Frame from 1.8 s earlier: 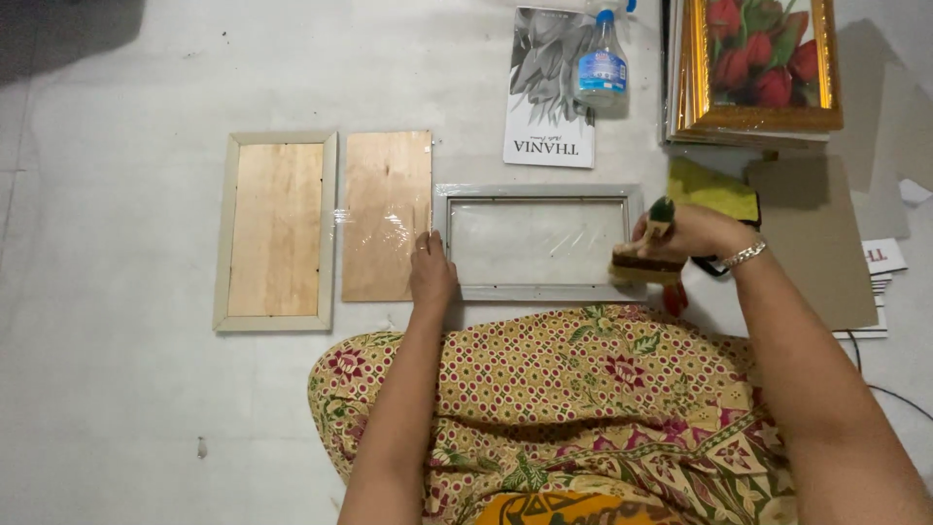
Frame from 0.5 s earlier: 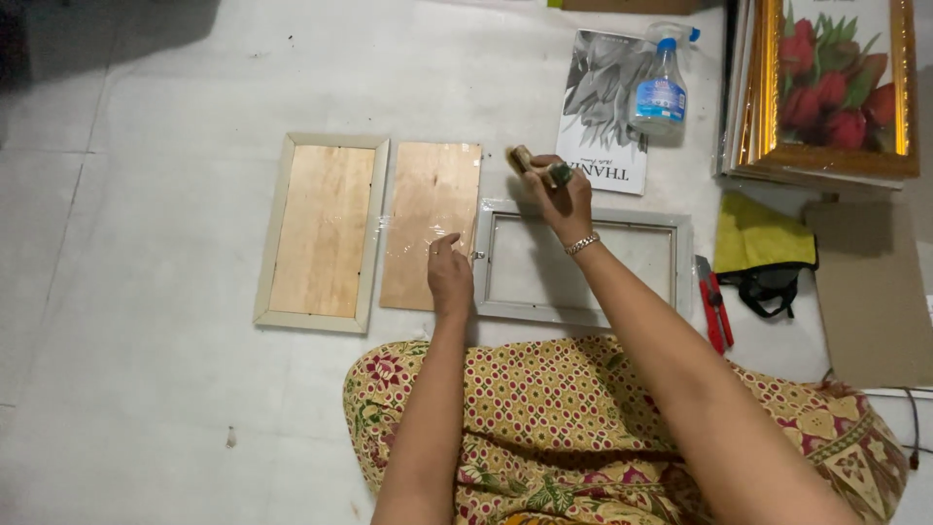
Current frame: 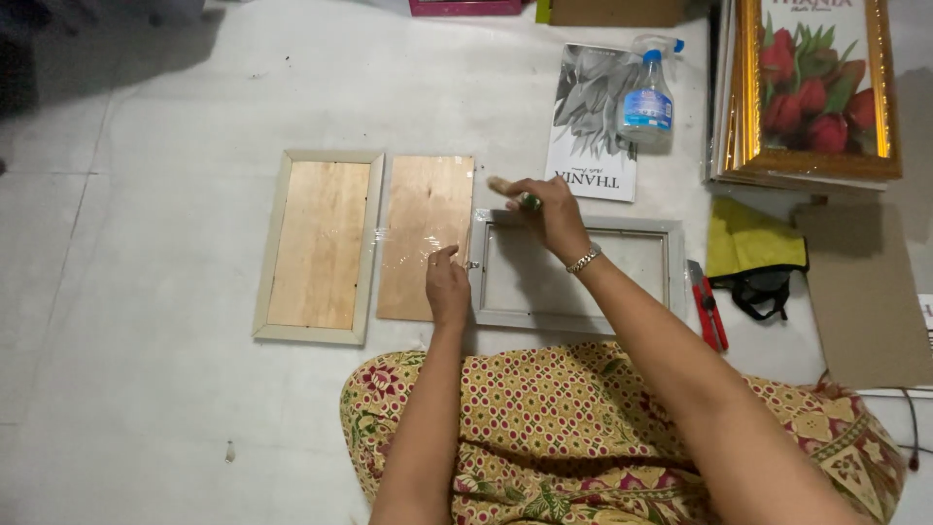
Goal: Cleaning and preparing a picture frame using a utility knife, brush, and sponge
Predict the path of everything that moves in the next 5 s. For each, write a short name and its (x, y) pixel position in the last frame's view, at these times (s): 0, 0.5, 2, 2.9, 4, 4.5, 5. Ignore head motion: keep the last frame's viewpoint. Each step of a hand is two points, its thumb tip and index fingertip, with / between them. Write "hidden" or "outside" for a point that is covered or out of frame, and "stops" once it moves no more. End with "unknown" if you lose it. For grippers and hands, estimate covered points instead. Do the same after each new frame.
wide paintbrush with green-tipped handle: (512, 193) (545, 238) (600, 260) (532, 241) (610, 251) (574, 273) (626, 281)
right hand: (511, 205)/(509, 192) (550, 253)/(548, 240) (591, 261)/(595, 248) (528, 241)/(528, 227) (620, 248)/(620, 240) (577, 274)/(581, 260) (635, 278)/(638, 269)

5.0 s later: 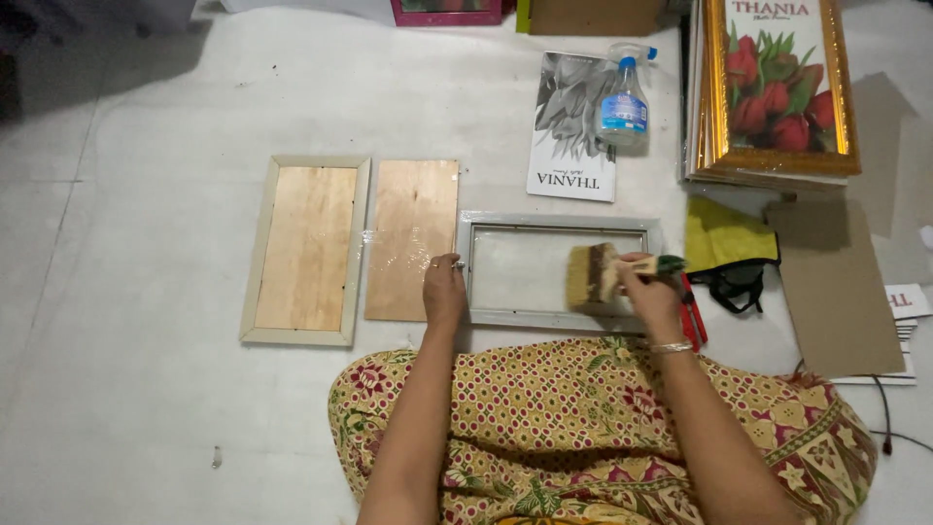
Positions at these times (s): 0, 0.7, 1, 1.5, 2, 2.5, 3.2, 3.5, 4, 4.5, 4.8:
wide paintbrush with green-tipped handle: (609, 274) (522, 283) (646, 295) (506, 273) (677, 267) (502, 247) (691, 242) (630, 301) (617, 264) (641, 205) (566, 289)
right hand: (617, 271)/(621, 262) (525, 281)/(529, 273) (653, 301)/(653, 287) (509, 274)/(512, 261) (678, 261)/(679, 252) (502, 245)/(509, 238) (701, 243)/(700, 231) (645, 278)/(646, 282) (632, 252)/(632, 243) (657, 228)/(642, 206) (577, 280)/(571, 272)

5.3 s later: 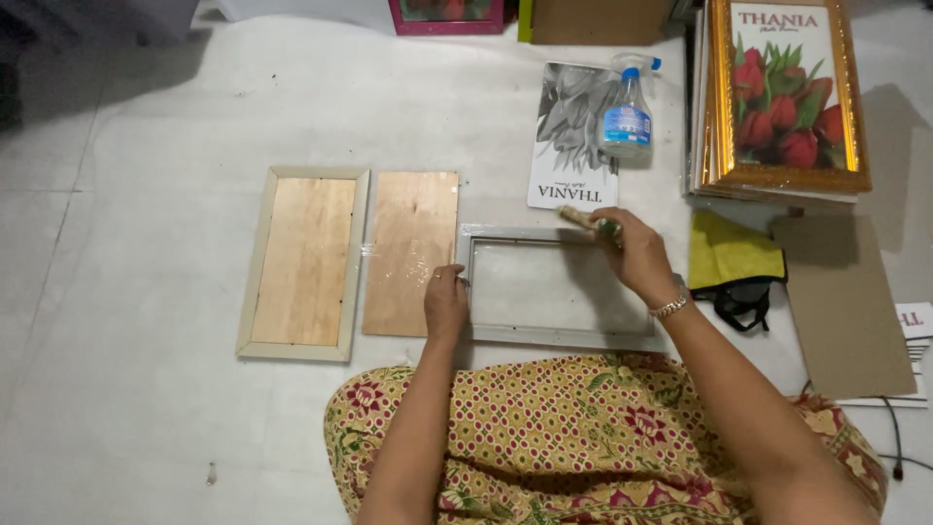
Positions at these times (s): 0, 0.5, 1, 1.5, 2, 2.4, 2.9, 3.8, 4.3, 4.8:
wide paintbrush with green-tipped handle: (585, 220) (542, 248) (507, 285) (497, 299) (494, 237) (591, 256) (531, 276) (532, 284) (648, 303) (629, 308)
right hand: (598, 236)/(595, 222) (544, 249)/(555, 242) (502, 272)/(509, 266) (494, 284)/(496, 279) (497, 229)/(511, 227) (608, 252)/(610, 254) (550, 267)/(560, 261) (549, 283)/(555, 273) (665, 306)/(672, 304) (638, 302)/(644, 301)

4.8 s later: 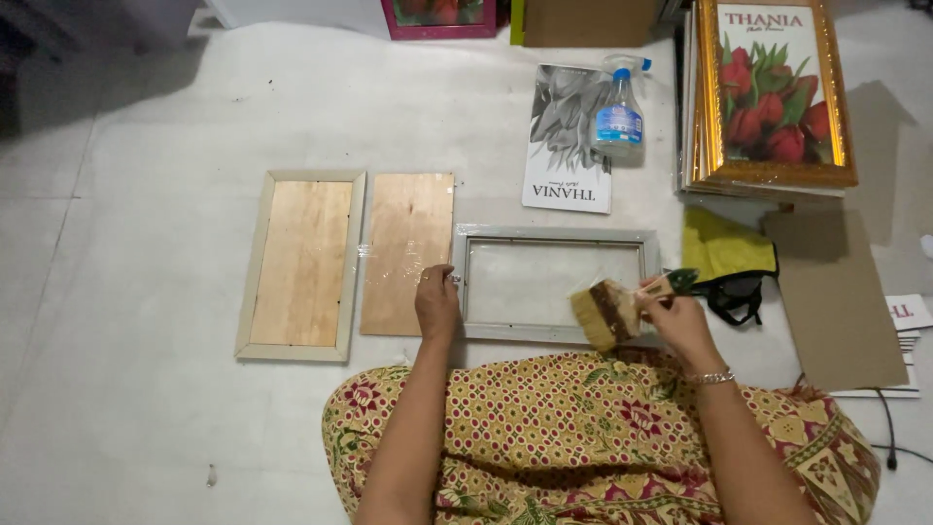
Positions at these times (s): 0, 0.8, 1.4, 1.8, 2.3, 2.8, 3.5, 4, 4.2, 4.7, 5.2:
wide paintbrush with green-tipped handle: (621, 305) (642, 224) (592, 216) (544, 262) (506, 298) (489, 294) (573, 247) (731, 248) (727, 254) (720, 256) (720, 256)
right hand: (629, 298)/(635, 298) (646, 236)/(652, 221) (595, 232)/(600, 215) (550, 255)/(559, 247) (510, 281)/(510, 272) (488, 279)/(495, 265) (589, 244)/(593, 251) (718, 291)/(711, 267) (727, 303)/(712, 286) (657, 251)/(654, 242) (613, 125)/(633, 104)

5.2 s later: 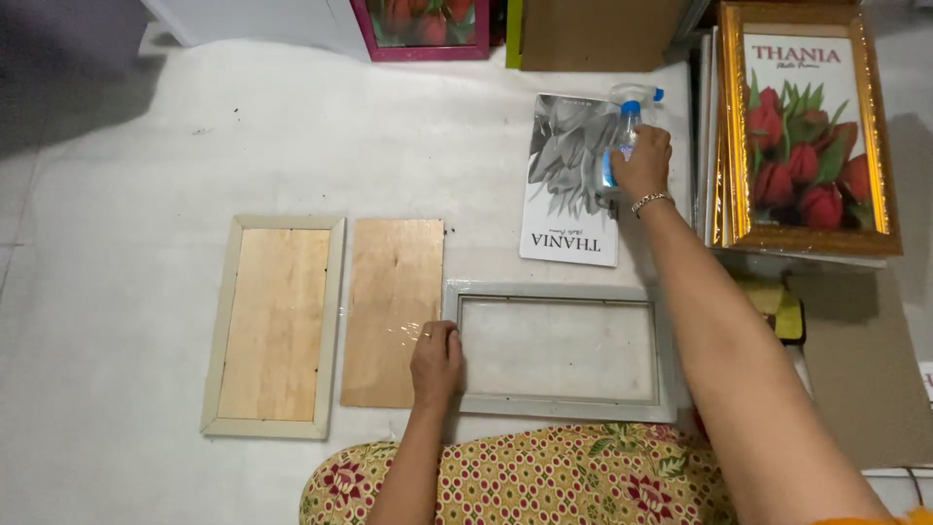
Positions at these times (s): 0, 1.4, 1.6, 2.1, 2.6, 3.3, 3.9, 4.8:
clear spray bottle with blue label: (625, 149) (672, 391) (694, 389) (665, 409) (682, 426) (676, 227) stops
yellow and black cleaning cloth: (789, 316) (789, 316) (789, 316) (789, 316) (789, 316) (789, 316) (789, 316) (892, 327)
left hand: (456, 337)/(455, 329) (445, 333)/(444, 326) (434, 333)/(434, 324) (427, 350)/(428, 343) (424, 353)/(424, 346) (426, 350)/(431, 343) (427, 349)/(429, 341) (426, 360)/(428, 351)
right hand: (613, 154)/(634, 131) (629, 335)/(644, 314) (631, 372)/(657, 350) (606, 384)/(631, 386) (614, 406)/(638, 393) (675, 203)/(714, 183) (814, 301)/(824, 293) (886, 343)/(917, 339)

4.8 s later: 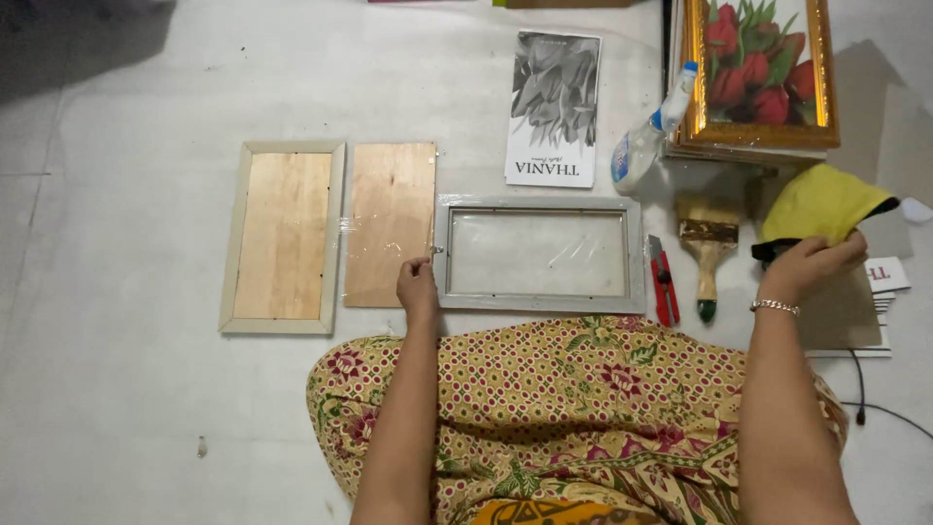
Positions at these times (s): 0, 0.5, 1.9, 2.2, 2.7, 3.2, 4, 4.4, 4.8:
yellow and black cleaning cloth: (821, 209) (586, 266) (486, 265) (609, 265) (492, 262) (569, 266) (484, 240) (609, 239) (480, 236)
left hand: (425, 267)/(427, 261) (511, 265)/(501, 248) (440, 278)/(431, 266) (442, 277)/(432, 265) (445, 276)/(433, 266) (445, 275)/(434, 264) (444, 273)/(432, 263) stops
right hand: (824, 239)/(847, 229) (623, 272)/(631, 253) (481, 278)/(477, 272) (609, 277)/(599, 269) (485, 279)/(478, 277) (566, 284)/(564, 282) (470, 254)/(463, 244) (599, 241)/(595, 229) (472, 234)/(469, 224)

